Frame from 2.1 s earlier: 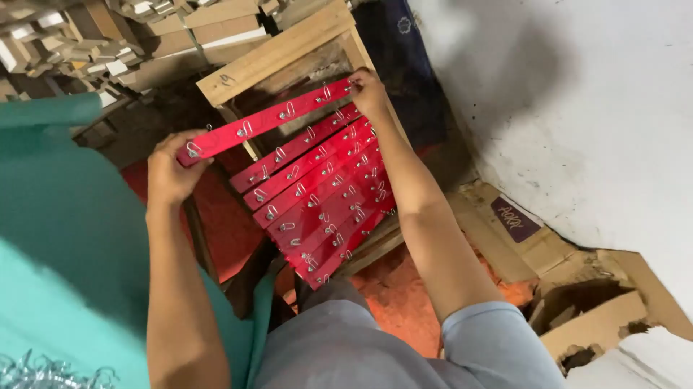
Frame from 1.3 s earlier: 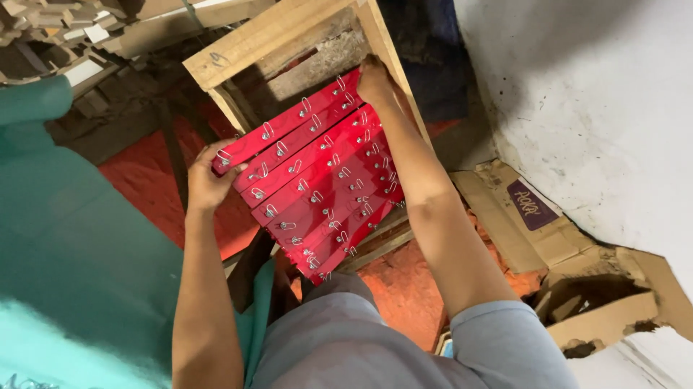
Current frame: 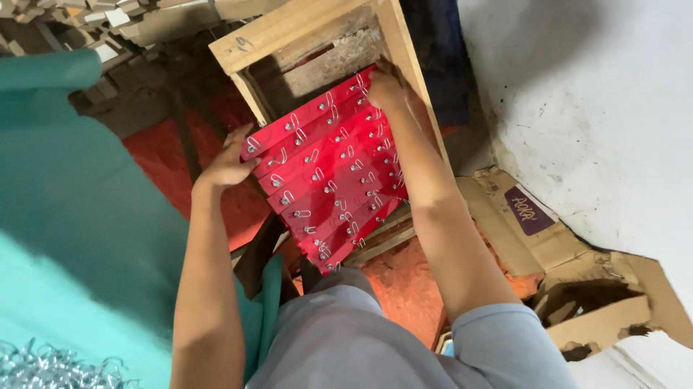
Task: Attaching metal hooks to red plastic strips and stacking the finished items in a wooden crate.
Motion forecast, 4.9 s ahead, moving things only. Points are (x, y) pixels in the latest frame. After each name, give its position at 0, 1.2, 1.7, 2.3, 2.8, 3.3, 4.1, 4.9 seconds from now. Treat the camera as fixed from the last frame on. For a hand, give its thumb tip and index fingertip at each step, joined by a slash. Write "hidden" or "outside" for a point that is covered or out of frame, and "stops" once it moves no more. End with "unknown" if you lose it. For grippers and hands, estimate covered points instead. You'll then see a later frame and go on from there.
left hand: (259, 159)/(250, 125) outside outside outside outside outside outside outside
right hand: (380, 96)/(370, 76) outside outside outside outside outside outside outside

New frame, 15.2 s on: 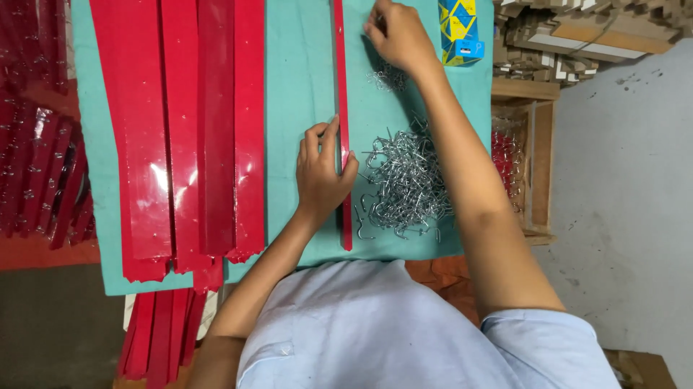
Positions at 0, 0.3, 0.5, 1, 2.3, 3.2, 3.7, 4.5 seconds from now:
plain red plastic strip: (343, 119) (342, 118) (344, 124) (342, 133) (345, 144) stops
small metal eye screw: hidden hidden hidden (353, 168) (347, 193) (340, 200) (354, 188) (347, 194)
left hand: (349, 154)/(336, 118) (351, 150)/(335, 115) (350, 172)/(334, 133) (364, 247)/(338, 176) (359, 239)/(341, 174) (356, 237)/(340, 177) (365, 248)/(337, 177) (355, 234)/(340, 177)
right hand: (363, 27)/(372, 29) (392, 50)/(390, 47) (394, 47)/(393, 43) (362, 162)/(358, 158) (353, 195)/(347, 193) (344, 206)/(341, 200) (355, 198)/(355, 188) (348, 195)/(349, 195)

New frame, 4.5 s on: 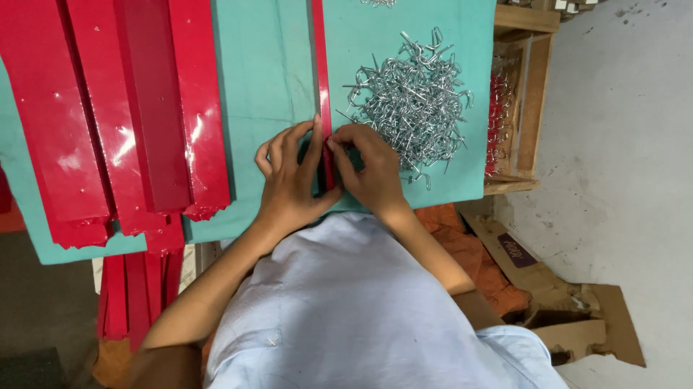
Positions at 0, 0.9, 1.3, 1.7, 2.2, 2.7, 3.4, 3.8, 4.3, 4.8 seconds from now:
plain red plastic strip: (323, 80) (323, 79) (322, 79) (322, 72) (322, 66) (321, 60) (322, 61) (320, 60) (320, 58) (325, 64)

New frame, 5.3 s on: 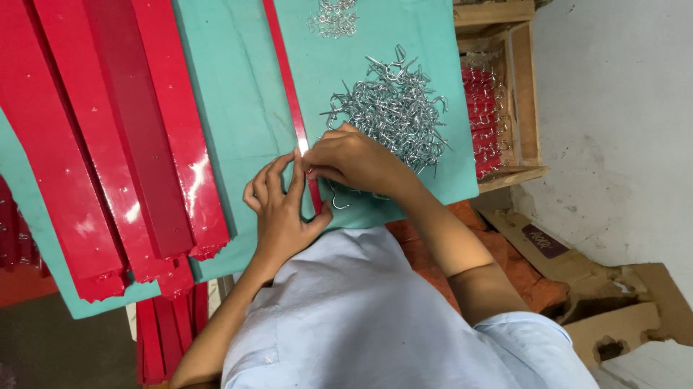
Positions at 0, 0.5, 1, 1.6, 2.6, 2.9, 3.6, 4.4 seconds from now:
plain red plastic strip: (293, 99) (280, 105) (284, 112) stops
small metal eye screw: (306, 169) (284, 176) stops
metal hook: hidden hidden (353, 123) (319, 200) (324, 180) (325, 176) (325, 176) (325, 201)
left hand: (326, 205)/(299, 151) (325, 211)/(284, 163) (331, 214)/(284, 161) (327, 212)/(288, 159) stops
right hand: (309, 178)/(307, 167) (342, 87)/(351, 83) (349, 130)/(362, 123) (320, 199)/(309, 187) (320, 186)/(313, 171) (339, 181)/(328, 172) (342, 179)/(331, 170) (335, 195)/(323, 191)

